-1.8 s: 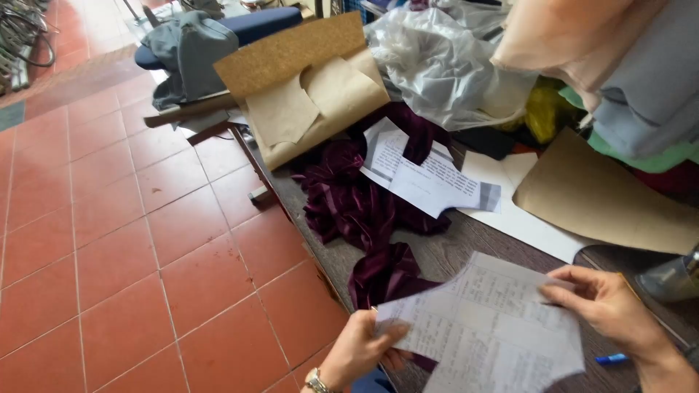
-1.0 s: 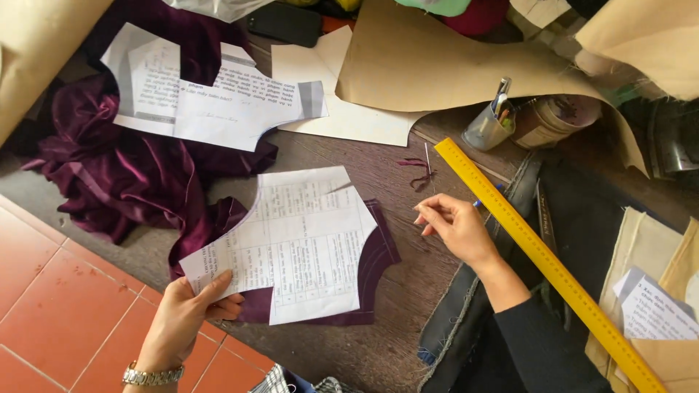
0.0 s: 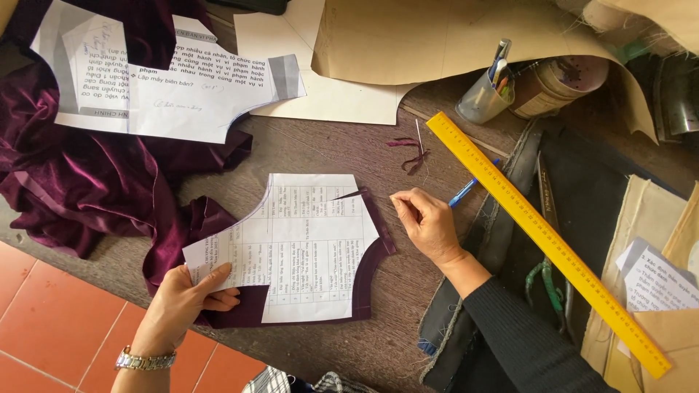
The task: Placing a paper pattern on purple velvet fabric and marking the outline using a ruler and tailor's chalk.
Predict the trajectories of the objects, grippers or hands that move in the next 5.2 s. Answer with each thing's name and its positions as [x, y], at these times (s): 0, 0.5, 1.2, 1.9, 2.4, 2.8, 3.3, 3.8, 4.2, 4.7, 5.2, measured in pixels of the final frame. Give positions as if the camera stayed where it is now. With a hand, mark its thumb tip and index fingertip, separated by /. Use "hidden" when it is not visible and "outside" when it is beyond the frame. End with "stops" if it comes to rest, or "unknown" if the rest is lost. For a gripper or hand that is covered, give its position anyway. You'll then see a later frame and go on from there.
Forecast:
left hand: [229, 267]/[236, 286] [230, 264]/[238, 271] [231, 265]/[238, 267] [231, 264]/[236, 262] [232, 266]/[237, 266] [234, 268]/[240, 278] [232, 269]/[237, 280] [233, 269]/[237, 276] stops
right hand: [394, 201]/[393, 199] [395, 201]/[394, 199] [381, 215]/[359, 207] [381, 213]/[357, 205] [380, 212]/[358, 205] [378, 213]/[358, 204] [381, 212]/[359, 204] [381, 214]/[361, 204] [379, 214]/[362, 205] [381, 212]/[365, 202] [380, 213]/[363, 207]

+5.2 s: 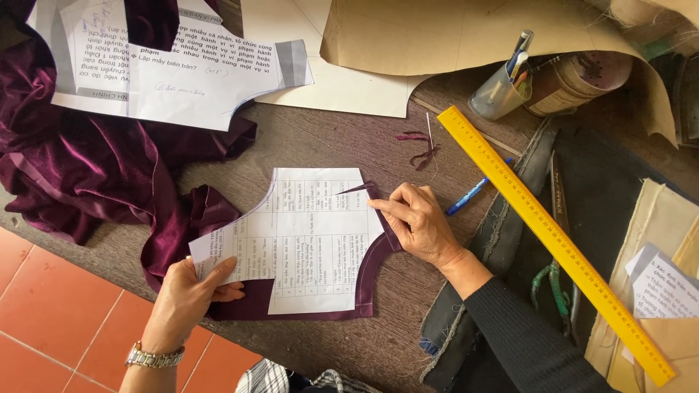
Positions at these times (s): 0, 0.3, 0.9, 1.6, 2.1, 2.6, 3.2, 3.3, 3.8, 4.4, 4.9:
left hand: [234, 261]/[241, 268] [234, 260]/[240, 265] [234, 258]/[239, 265] [235, 258]/[240, 268] [236, 259]/[240, 269] [235, 254]/[238, 264] [231, 253]/[235, 263] [230, 253]/[234, 263] [202, 256]/[190, 249] [326, 289]/[334, 272] [330, 286]/[338, 267]
right hand: [387, 210]/[369, 203] [383, 211]/[368, 201] [378, 215]/[368, 199] [379, 217]/[369, 201] [385, 210]/[369, 201] [376, 219]/[370, 199] [375, 218]/[372, 204] [376, 218]/[372, 203] [377, 219]/[371, 199] [384, 210]/[371, 198] [392, 205]/[372, 196]

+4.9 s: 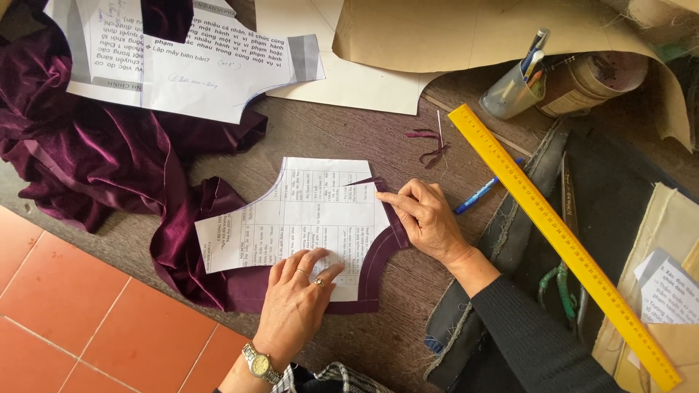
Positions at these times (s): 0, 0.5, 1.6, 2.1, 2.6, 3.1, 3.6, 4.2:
left hand: [332, 283]/[341, 265] [333, 282]/[343, 265] [332, 282]/[340, 264] [332, 281]/[342, 267] [331, 281]/[341, 265] [336, 284]/[341, 263] [321, 278]/[337, 261] [203, 256]/[194, 239]

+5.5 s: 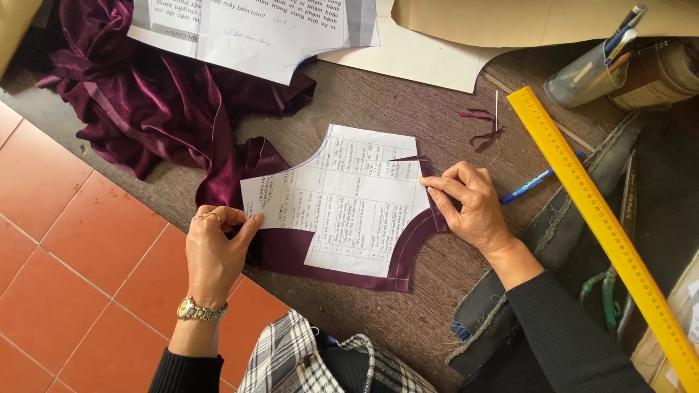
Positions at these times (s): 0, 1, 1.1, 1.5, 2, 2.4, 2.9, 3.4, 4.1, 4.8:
left hand: [263, 218]/[245, 225] [262, 218]/[245, 225] [262, 218]/[245, 226] [262, 218]/[244, 226] [262, 219]/[242, 223] [310, 230]/[307, 217] [371, 260]/[374, 246] [349, 252]/[375, 233] [371, 251]/[404, 203] [377, 259]/[407, 201]
right hand: [429, 190]/[423, 184] [430, 191]/[423, 184] [429, 190]/[423, 183] [430, 189]/[423, 184] [430, 189]/[423, 183] [430, 189]/[423, 183] [431, 188]/[424, 182] [439, 185]/[423, 177] stops

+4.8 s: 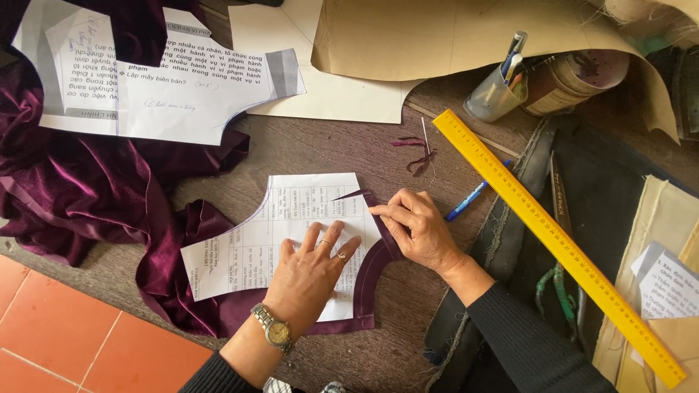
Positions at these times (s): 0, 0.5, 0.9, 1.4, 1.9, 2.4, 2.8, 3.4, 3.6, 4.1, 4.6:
small piece of white tailor's chalk: hidden hidden hidden hidden hidden hidden hidden hidden hidden [385, 191] [368, 195]
left hand: [340, 300]/[358, 237] [341, 298]/[359, 236] [326, 293]/[354, 237] [326, 296]/[356, 237] [332, 298]/[342, 248] [270, 309]/[268, 307] [329, 298]/[336, 270] [341, 299]/[357, 248] [341, 302]/[363, 238] [348, 298]/[371, 228] [350, 303]/[370, 228]
right hand: [386, 215]/[370, 210] [385, 215]/[369, 207] [380, 214]/[370, 212] [373, 229]/[365, 221] [367, 236]/[366, 226] [366, 235]/[366, 228] [367, 237]/[365, 226] [368, 235]/[368, 225] [369, 236]/[368, 227] [384, 193]/[391, 197] [368, 196]/[388, 201]

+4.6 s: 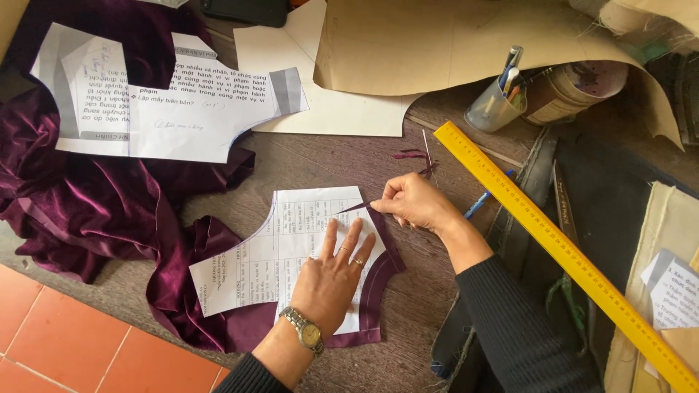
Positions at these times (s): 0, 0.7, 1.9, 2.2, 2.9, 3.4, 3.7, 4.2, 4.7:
left hand: [355, 312]/[374, 237] [350, 304]/[374, 235] [343, 293]/[377, 231] [353, 303]/[378, 231] [342, 289]/[378, 231] [344, 290]/[378, 233] [337, 284]/[377, 232] [332, 282]/[371, 239] [329, 283]/[371, 239]

